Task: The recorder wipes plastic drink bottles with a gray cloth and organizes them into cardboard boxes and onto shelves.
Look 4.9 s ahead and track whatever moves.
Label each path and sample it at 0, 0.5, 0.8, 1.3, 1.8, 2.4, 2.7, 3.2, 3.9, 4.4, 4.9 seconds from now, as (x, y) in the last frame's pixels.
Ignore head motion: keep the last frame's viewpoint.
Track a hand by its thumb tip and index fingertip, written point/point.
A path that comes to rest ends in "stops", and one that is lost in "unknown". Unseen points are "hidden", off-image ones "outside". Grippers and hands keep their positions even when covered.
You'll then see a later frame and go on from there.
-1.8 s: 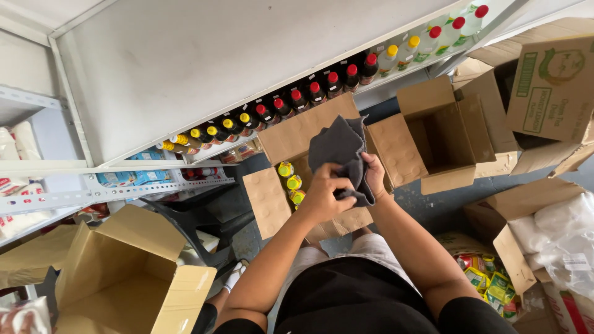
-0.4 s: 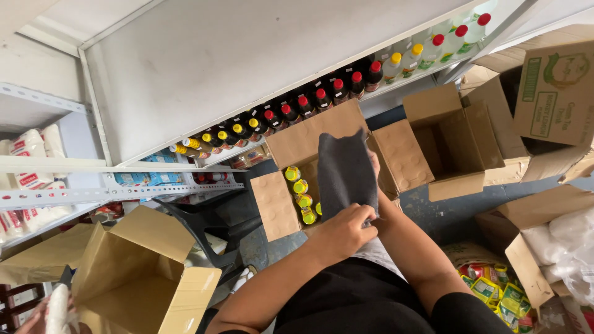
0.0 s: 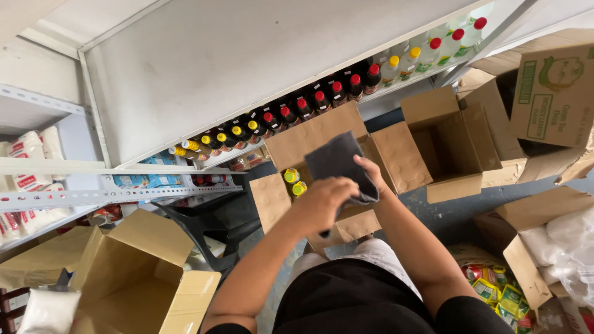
gray cloth: (338, 165) (337, 190) (331, 180) (344, 171) (305, 183) (313, 187) (319, 183) (324, 189) (321, 163) (330, 177) (291, 169)
green drink bottle with lime cap: (291, 175) (291, 175) (291, 175) (291, 175) (291, 175) (302, 176) (304, 173) (314, 166) (339, 223) (340, 248) (343, 199)
left hand: (336, 201)/(355, 195) (329, 171)/(306, 144) (317, 179)/(306, 164) (346, 196)/(335, 181) (302, 186)/(292, 173) (308, 185)/(302, 182) (311, 185)/(306, 184) (311, 188)/(309, 182) (317, 192)/(315, 139) (340, 189)/(335, 181) (296, 186)/(282, 156)
right hand: (358, 153)/(334, 155) (369, 150)/(324, 161) (374, 146)/(325, 154) (373, 149)/(337, 161) (357, 165)/(335, 179) (359, 175)/(339, 184) (351, 180)/(341, 186) (331, 188)/(333, 151) (344, 216)/(329, 186) (344, 227)/(322, 207) (382, 185)/(339, 156)

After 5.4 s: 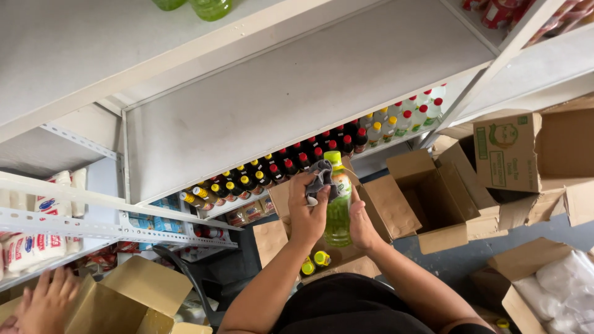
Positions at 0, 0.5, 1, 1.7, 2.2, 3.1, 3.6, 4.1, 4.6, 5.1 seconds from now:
gray cloth: (320, 181) (321, 182) (319, 180) (333, 185) (341, 201) (316, 171) (314, 175) (309, 166) (331, 194) (327, 194)
green drink bottle with lime cap: (338, 200) (338, 200) (336, 199) (347, 184) (355, 177) (327, 181) (330, 177) (328, 189) (350, 170) (337, 165)
left hand: (328, 186)/(317, 176) (342, 190)/(322, 174) (327, 189)/(315, 176) (341, 199)/(323, 175) (348, 216)/(332, 191) (329, 186)/(303, 163) (328, 186)/(308, 164) (316, 169)/(304, 160) (338, 203)/(326, 184) (340, 210)/(319, 186)
right hand: (362, 202)/(336, 178) (356, 209)/(342, 179) (353, 205)/(344, 181) (355, 193)/(351, 177) (366, 183)/(360, 165) (341, 187)/(330, 171) (334, 192)/(334, 172) (330, 193)/(331, 173) (372, 168)/(344, 165) (358, 170)/(339, 170)

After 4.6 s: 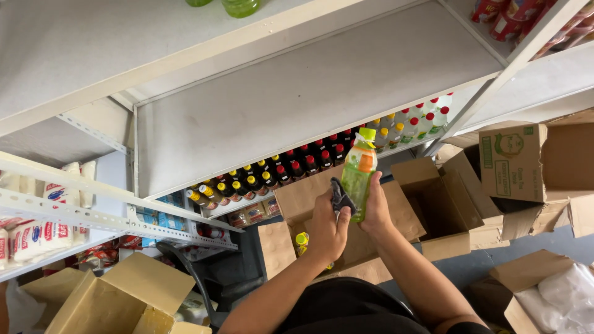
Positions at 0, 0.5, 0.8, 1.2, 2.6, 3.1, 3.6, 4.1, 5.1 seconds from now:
gray cloth: (341, 197) (337, 197) (325, 182) (322, 173) (325, 165) (339, 199) (330, 175) (322, 174) (329, 162)
green drink bottle with lime cap: (358, 174) (346, 169) (334, 184) (338, 186) (335, 188) (349, 175) (343, 187) stops
left hand: (348, 206)/(335, 187) (350, 212)/(329, 188) (334, 195)/(314, 172) (329, 184)/(317, 171) (331, 176)/(315, 156) (346, 215)/(333, 190) (339, 180)/(326, 166) (338, 177)/(321, 168) (332, 168)/(325, 155)
right hand: (381, 173)/(352, 169) (367, 175)/(348, 174) (354, 184)/(327, 180) (339, 189)/(329, 182) (349, 180)/(333, 172) (365, 178)/(340, 178) (352, 193)/(338, 174) (358, 195)/(339, 179) (367, 182)/(339, 173)

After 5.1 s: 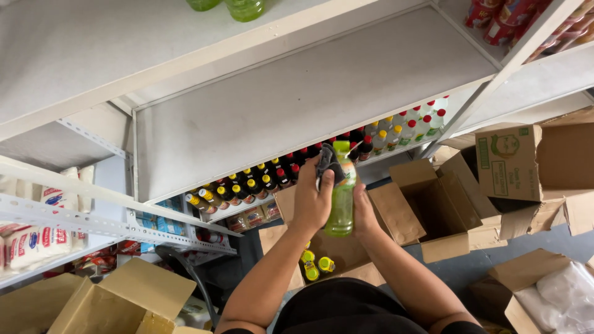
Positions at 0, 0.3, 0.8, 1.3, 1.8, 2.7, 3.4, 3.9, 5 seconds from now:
gray cloth: (328, 164) (334, 203) (316, 187) (262, 164) (247, 121) outside outside outside (311, 247)
green drink bottle with lime cap: (341, 189) (357, 165) (344, 151) (322, 160) (301, 151) outside outside (198, 15) (198, 15)
left hand: (331, 170)/(323, 157) (334, 192)/(335, 184) (325, 200)/(305, 177) (260, 166)/(251, 138) (282, 135)/(262, 108) (191, 10)/outside (214, 24)/outside (201, 27)/outside (317, 253)/(304, 241)
right hand: (365, 183)/(337, 175) (384, 164)/(355, 155) (352, 163)/(357, 139) (328, 184)/(327, 137) (317, 170)/(304, 136) outside outside outside (345, 250)/(349, 242)

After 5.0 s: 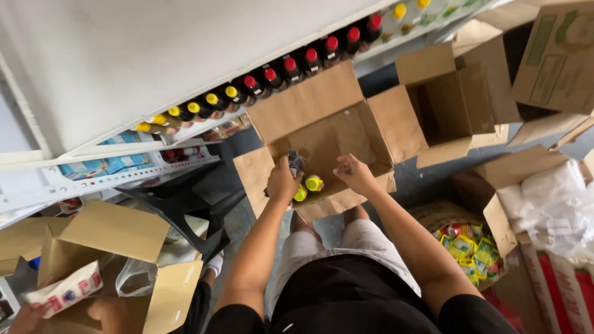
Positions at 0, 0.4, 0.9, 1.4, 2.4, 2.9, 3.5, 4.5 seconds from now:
gray cloth: (294, 164) (323, 180) (325, 175) (309, 170) (331, 155) (303, 119) (350, 136) (330, 145)
green drink bottle with lime cap: (315, 184) (317, 179) (320, 173) (324, 166) (341, 198) (341, 187) (350, 141) (345, 147)
left hand: (301, 172)/(286, 158) (322, 179)/(323, 171) (322, 173)/(325, 170) (317, 174)/(313, 160) (340, 165)/(335, 141) (325, 131)/(319, 103) (363, 148)/(340, 117) (365, 156)/(328, 118)
right hand: (334, 170)/(339, 160) (343, 173)/(346, 164) (348, 178)/(351, 169) (340, 181)/(343, 156) (326, 202)/(323, 162) (382, 161)/(308, 182) (398, 130)/(348, 96) (378, 166)/(353, 105)

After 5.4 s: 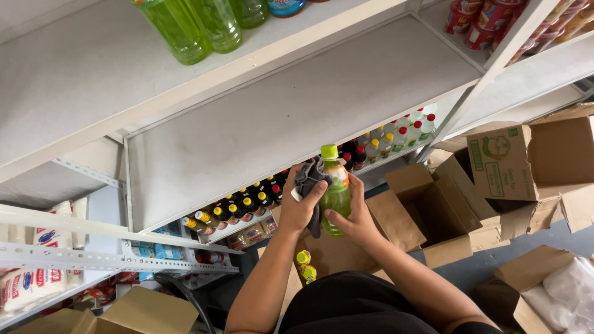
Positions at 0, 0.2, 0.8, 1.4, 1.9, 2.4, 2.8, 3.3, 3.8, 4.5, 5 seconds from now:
gray cloth: (310, 184) (312, 186) (316, 185) (307, 184) (335, 186) (340, 189) (333, 193) (341, 191) (355, 226) (356, 199) (343, 188)
green drink bottle with lime cap: (334, 190) (335, 193) (336, 192) (333, 195) (338, 194) (346, 196) (343, 208) (352, 199) (376, 182) (348, 176) (355, 186)
left hand: (324, 182)/(315, 171) (331, 184)/(319, 172) (337, 182)/(319, 170) (322, 180)/(313, 172) (342, 199)/(325, 174) (342, 200)/(328, 175) (335, 197)/(324, 175) (343, 194)/(331, 173) (360, 223)/(355, 200) (374, 211)/(352, 184) (355, 195)/(333, 169)
right hand: (328, 211)/(346, 174) (326, 216)/(349, 176) (329, 216)/(351, 177) (327, 215)/(345, 178) (347, 194)/(340, 178) (357, 193)/(345, 179) (361, 199)/(340, 196) (372, 193)/(357, 184) (386, 187)/(378, 170) (377, 180)/(352, 167) (359, 199)/(350, 179)

